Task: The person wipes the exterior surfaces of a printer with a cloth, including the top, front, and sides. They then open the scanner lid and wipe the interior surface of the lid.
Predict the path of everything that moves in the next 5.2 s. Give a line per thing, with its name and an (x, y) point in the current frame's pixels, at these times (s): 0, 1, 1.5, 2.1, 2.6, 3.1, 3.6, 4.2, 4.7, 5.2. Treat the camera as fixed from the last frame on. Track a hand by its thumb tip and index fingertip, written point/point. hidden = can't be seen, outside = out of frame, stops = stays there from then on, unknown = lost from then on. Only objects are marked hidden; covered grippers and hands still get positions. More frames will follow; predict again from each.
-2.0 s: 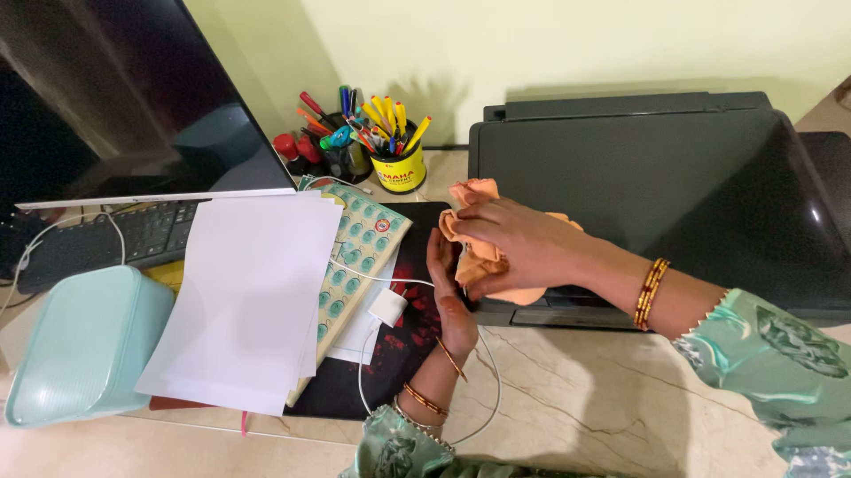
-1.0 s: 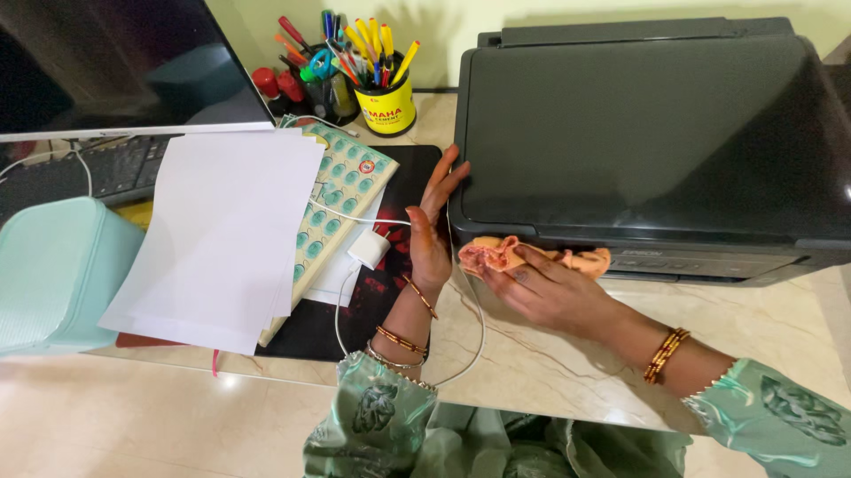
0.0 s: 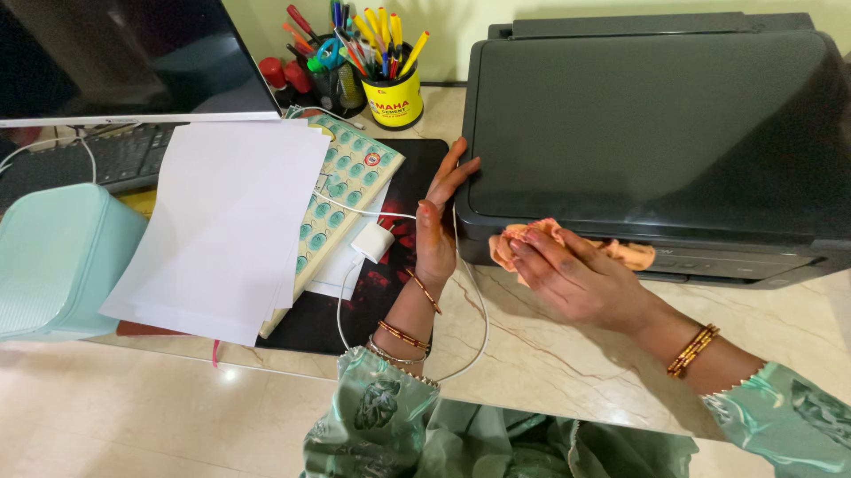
orange cloth: (552, 248) (556, 252) (524, 257) (565, 246) (654, 266) (649, 259) (593, 256) (631, 245) (653, 246) (581, 266)
left hand: (418, 201)/(477, 164) (425, 201)/(480, 165) (433, 205)/(480, 167) (472, 208)/(477, 168) (465, 210)/(470, 173) (471, 210)/(477, 173) (474, 212)/(477, 166) (477, 211)/(473, 160) (474, 215)/(471, 162) (478, 209)/(474, 161)
right hand: (531, 272)/(511, 246) (538, 276)/(516, 249) (507, 281)/(474, 254) (544, 266)/(533, 236) (613, 265)/(631, 241) (621, 264)/(621, 237) (570, 276)/(565, 247) (591, 254)/(600, 227) (616, 252)/(635, 226) (556, 287)/(545, 255)

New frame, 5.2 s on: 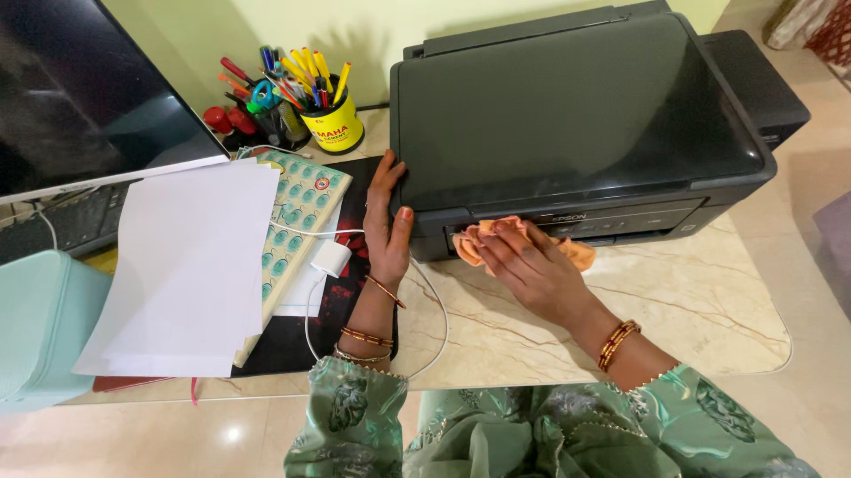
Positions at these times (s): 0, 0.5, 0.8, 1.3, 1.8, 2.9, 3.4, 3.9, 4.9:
orange cloth: (512, 246) (506, 250) (493, 250) (496, 254) (476, 257) (477, 253) (482, 251) (508, 241) (573, 243)
right hand: (495, 270)/(478, 240) (491, 275)/(474, 244) (480, 275)/(464, 247) (484, 276)/(469, 248) (469, 283)/(445, 256) (475, 274)/(451, 247) (474, 271)/(455, 243) (499, 257)/(484, 232) (562, 262)/(567, 222)

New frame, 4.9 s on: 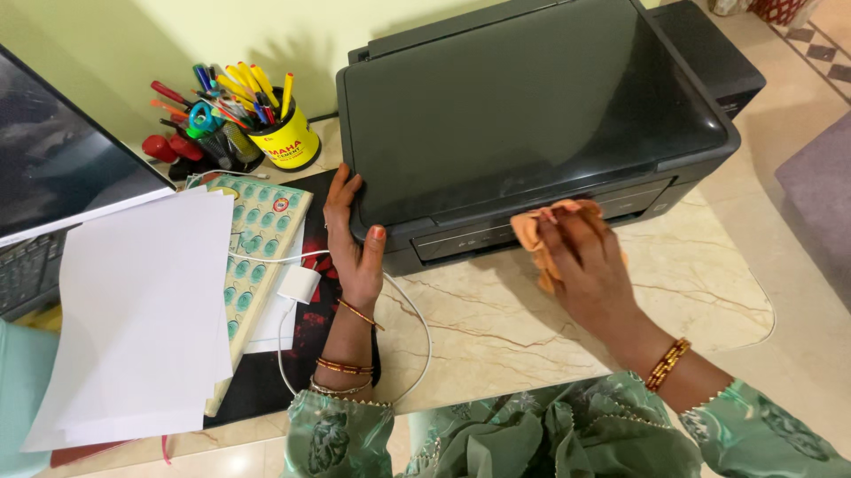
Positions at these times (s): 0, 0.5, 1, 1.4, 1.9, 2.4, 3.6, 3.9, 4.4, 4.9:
orange cloth: (553, 239) (427, 259) (445, 265) (429, 237) (507, 217) (620, 194) (664, 194) (659, 202) (619, 224) (622, 217)
left hand: (382, 223)/(356, 180) (356, 223)/(360, 177) (355, 221)/(364, 180) (352, 222)/(361, 178) (364, 223)/(356, 178) stops
right hand: (544, 259)/(544, 218) (409, 282)/(388, 254) (432, 294)/(398, 278) (409, 269)/(393, 237) (493, 241)/(476, 205) (601, 204)/(600, 169) (640, 207)/(703, 165) (634, 219)/(687, 176) (591, 247)/(610, 202) (605, 242)/(622, 201)

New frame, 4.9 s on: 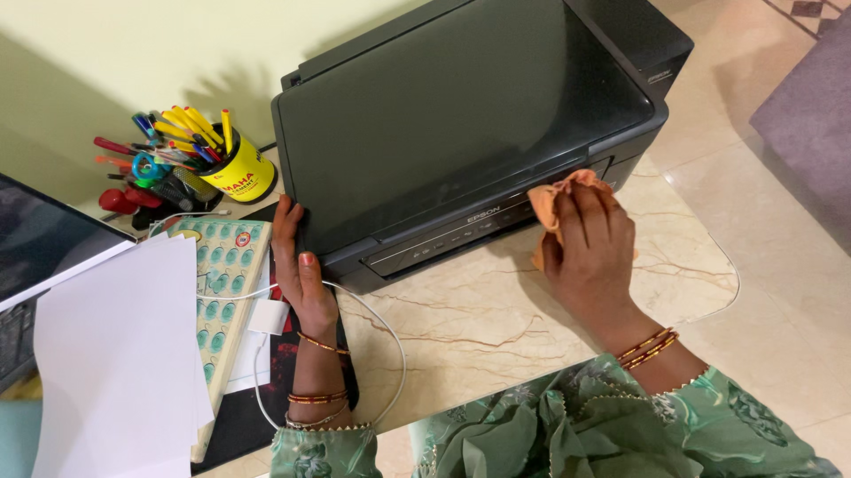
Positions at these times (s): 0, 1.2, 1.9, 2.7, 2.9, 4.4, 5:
orange cloth: (566, 208) (579, 203) (525, 239) (491, 243) (437, 263) (415, 269) (425, 280)
right hand: (556, 235)/(563, 193) (574, 224)/(595, 172) (511, 262)/(491, 239) (493, 266)/(487, 254) (450, 299)/(433, 287) (408, 298)/(399, 281) (418, 298)/(383, 282)

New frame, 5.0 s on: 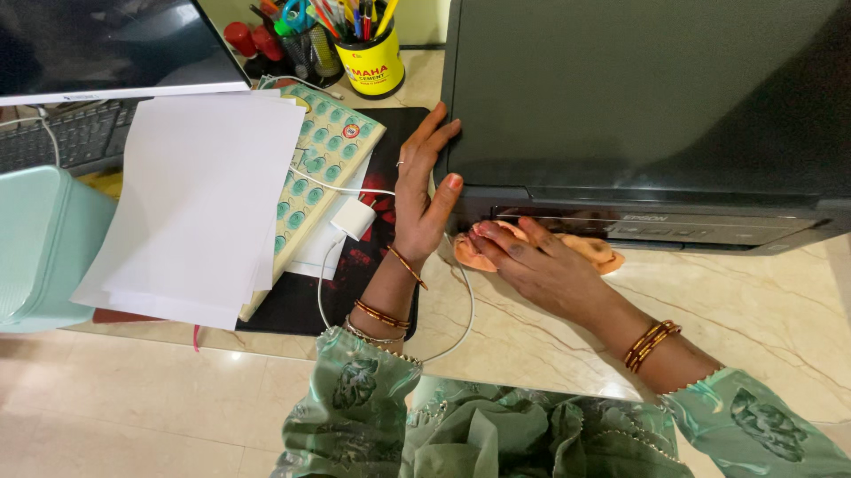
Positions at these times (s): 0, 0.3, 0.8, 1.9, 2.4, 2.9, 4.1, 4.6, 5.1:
orange cloth: (525, 248) (536, 234) (544, 234) (555, 258) (564, 261) (574, 262) (629, 272) (581, 266) (694, 278)
right hand: (508, 263)/(481, 233) (519, 254)/(514, 231) (519, 251)/(518, 227) (523, 277)/(516, 249) (523, 273)/(503, 243) (530, 271)/(510, 235) (586, 277)/(606, 232) (551, 277)/(556, 230) (653, 276)/(676, 230)

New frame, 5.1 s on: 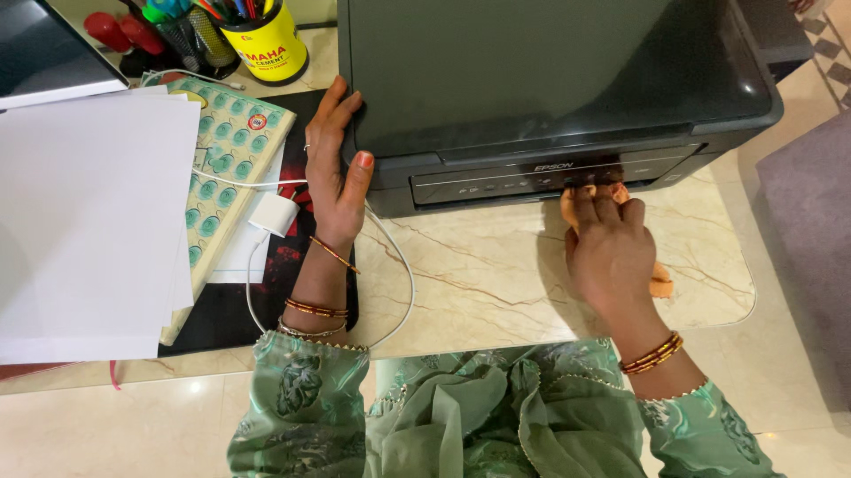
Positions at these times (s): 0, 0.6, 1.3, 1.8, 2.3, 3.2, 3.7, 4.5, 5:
orange cloth: (606, 228) (570, 229) (472, 239) (468, 243) (503, 238) (649, 223) (595, 226) (588, 225) (527, 226)
right hand: (572, 233)/(585, 187) (534, 238)/(546, 194) (446, 254)/(436, 212) (440, 255)/(434, 219) (477, 252)/(476, 212) (623, 220)/(641, 183) (576, 228)/(584, 192) (570, 224)/(584, 188) (511, 232)/(514, 198)

